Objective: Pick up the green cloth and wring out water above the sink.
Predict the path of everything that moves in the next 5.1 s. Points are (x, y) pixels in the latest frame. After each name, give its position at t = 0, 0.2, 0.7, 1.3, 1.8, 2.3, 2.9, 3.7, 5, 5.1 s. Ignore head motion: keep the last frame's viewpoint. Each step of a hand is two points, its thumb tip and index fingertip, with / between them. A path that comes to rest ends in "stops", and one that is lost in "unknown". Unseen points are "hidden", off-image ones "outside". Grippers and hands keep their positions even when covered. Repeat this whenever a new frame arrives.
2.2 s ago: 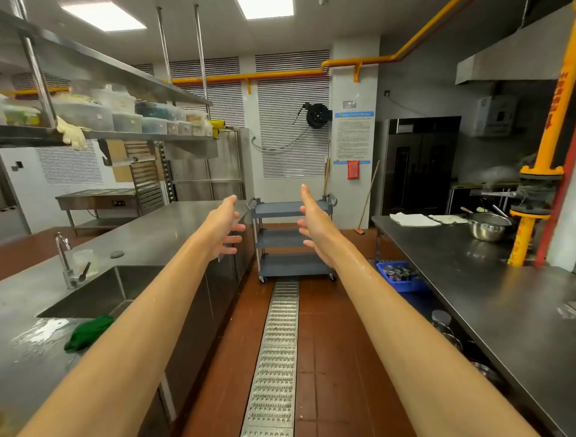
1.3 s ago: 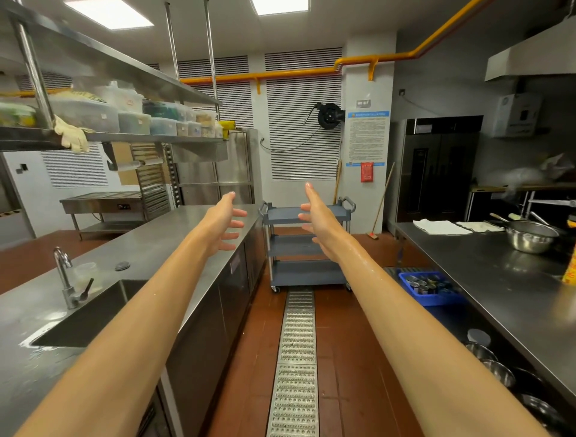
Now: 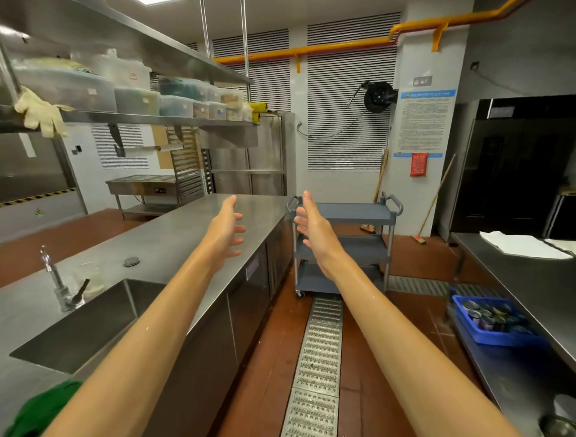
green cloth: (43, 408) (43, 408) (43, 408) (43, 408) (43, 408) (43, 408) (43, 408) (43, 408) (65, 379) (68, 367)
left hand: (232, 198)/(246, 216) (223, 201)/(238, 218) (167, 199)/(180, 213) (68, 209)/(84, 222) (28, 217)/(43, 230) (19, 226)/(26, 239) outside (15, 359)/(24, 377) (59, 382)/(46, 380) (63, 368)/(52, 368)
right hand: (305, 193)/(298, 202) (291, 192)/(286, 203) (222, 191)/(224, 205) (129, 197)/(134, 210) (89, 204)/(88, 219) (72, 208)/(67, 223) (24, 253)/(16, 272) (35, 344)/(39, 366) (74, 367)/(74, 366) (77, 356)/(78, 352)

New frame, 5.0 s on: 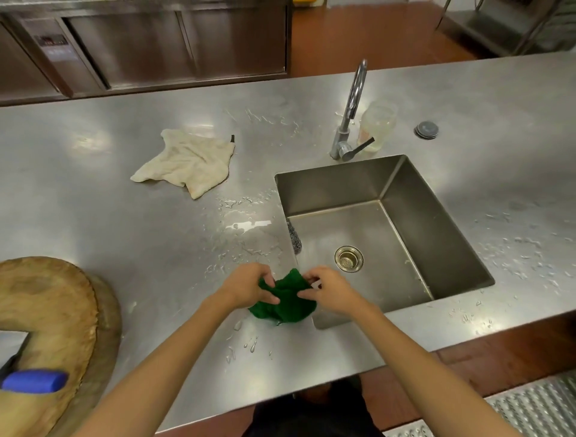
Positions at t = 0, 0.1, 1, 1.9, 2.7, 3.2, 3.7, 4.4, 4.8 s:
green cloth: (284, 299) (294, 290) (421, 214) (436, 170) (423, 187) (425, 181) (413, 172) (431, 171) (417, 181)
left hand: (278, 300)/(270, 289) (289, 290)/(281, 281) (448, 179)/(442, 178) (453, 193)/(427, 159) (450, 191)/(441, 176) (443, 194)/(430, 176) (411, 138)/(423, 162) (436, 158)/(435, 143) (421, 166)/(417, 148)
right hand: (298, 292)/(299, 284) (308, 283)/(311, 273) (423, 225)/(422, 212) (456, 167)/(444, 154) (442, 179)/(438, 145) (434, 187)/(436, 161) (427, 178)/(436, 153) (429, 201)/(429, 193) (416, 209)/(413, 189)

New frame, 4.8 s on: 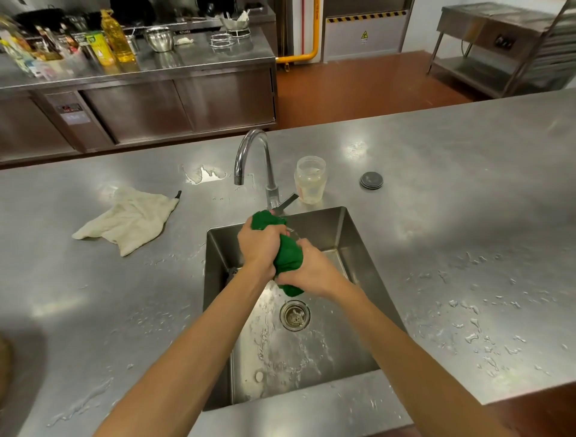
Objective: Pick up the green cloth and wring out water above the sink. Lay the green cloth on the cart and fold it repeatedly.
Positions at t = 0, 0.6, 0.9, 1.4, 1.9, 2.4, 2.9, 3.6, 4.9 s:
green cloth: (285, 250) (296, 240) (300, 237) (296, 243) (299, 257) (304, 263) (315, 273) (358, 312) outside
left hand: (286, 236)/(279, 218) (292, 228)/(287, 224) (301, 227)/(296, 218) (303, 229)/(302, 219) (308, 245)/(298, 233) (311, 248)/(313, 235) (300, 260)/(311, 241) (326, 279)/(337, 282) outside
right hand: (277, 282)/(285, 258) (301, 259)/(314, 230) (299, 274)/(310, 267) (301, 287)/(308, 273) (317, 300)/(322, 284) (297, 307)/(299, 294) (322, 292)/(314, 278) (373, 334)/(407, 315) outside

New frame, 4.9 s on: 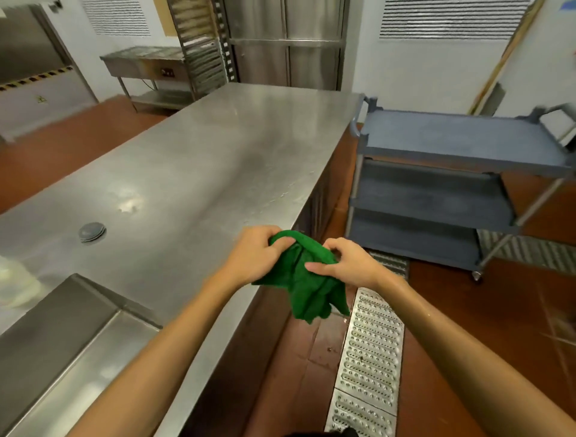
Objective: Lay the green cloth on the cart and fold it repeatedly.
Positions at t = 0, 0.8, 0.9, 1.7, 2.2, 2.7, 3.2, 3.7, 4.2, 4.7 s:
green cloth: (304, 275) (430, 228) (436, 224) (435, 156) (420, 140) (427, 124) (445, 108) (438, 92) (428, 48) (409, 81)
left hand: (292, 237)/(280, 254) (447, 194)/(435, 194) (454, 185)/(446, 181) (456, 139)/(448, 137) (431, 125)/(436, 121) (428, 112)/(430, 108) (425, 91)/(424, 90) (413, 70)/(411, 73) (408, 27)/(406, 26) (395, 77)/(391, 74)
right hand: (304, 267)/(320, 264) (452, 233)/(447, 230) (462, 228)/(455, 225) (451, 164)/(458, 167) (417, 148)/(423, 149) (452, 125)/(453, 128) (470, 99)/(473, 99) (459, 80)/(463, 81) (449, 32)/(452, 34) (431, 85)/(429, 84)

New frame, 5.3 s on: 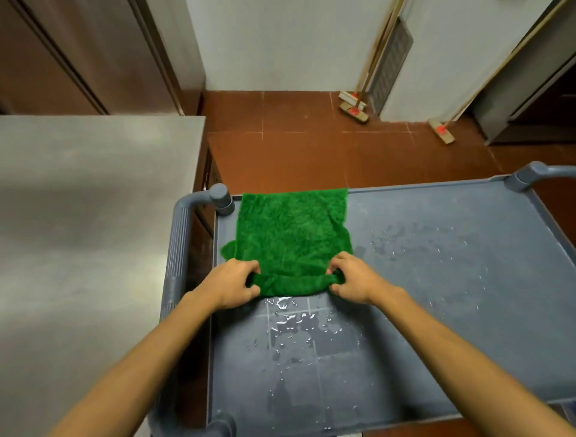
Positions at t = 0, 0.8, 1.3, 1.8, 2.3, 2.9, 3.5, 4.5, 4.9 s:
green cloth: (291, 241) (296, 256) (301, 279) (308, 315) (316, 358) (322, 412) outside outside outside
left hand: (256, 290)/(257, 272) (253, 318)/(248, 309) (253, 355)/(249, 342) (251, 396)/(251, 382) outside/(252, 425) outside outside outside outside
right hand: (332, 287)/(329, 275) (340, 306)/(342, 295) (356, 343)/(353, 337) (375, 376)/(368, 376) (393, 414)/(377, 396) outside/(398, 423) outside outside outside/(512, 413)

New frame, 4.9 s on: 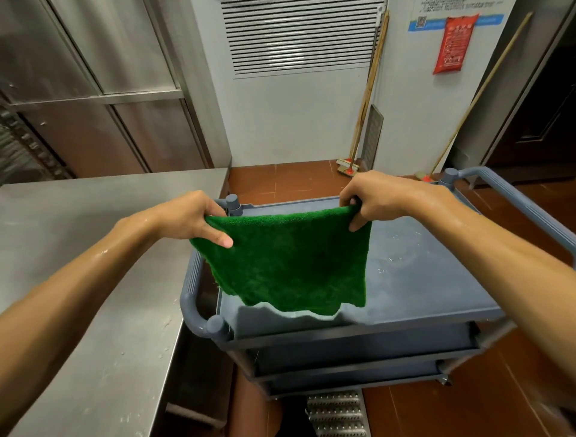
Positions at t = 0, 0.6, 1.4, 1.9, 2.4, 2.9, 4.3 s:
green cloth: (290, 259) (271, 197) (278, 222) (278, 228) (279, 232) (281, 247) (288, 309)
left hand: (236, 245)/(230, 239) (228, 180)/(224, 175) (247, 260)/(254, 235) (246, 265)/(250, 255) (245, 271)/(250, 266) (241, 285)/(249, 284) (232, 369)/(242, 360)
right hand: (348, 227)/(341, 216) (318, 171)/(324, 154) (319, 243)/(314, 239) (316, 256)/(311, 249) (317, 267)/(313, 259) (320, 284)/(316, 276) (345, 344)/(339, 338)

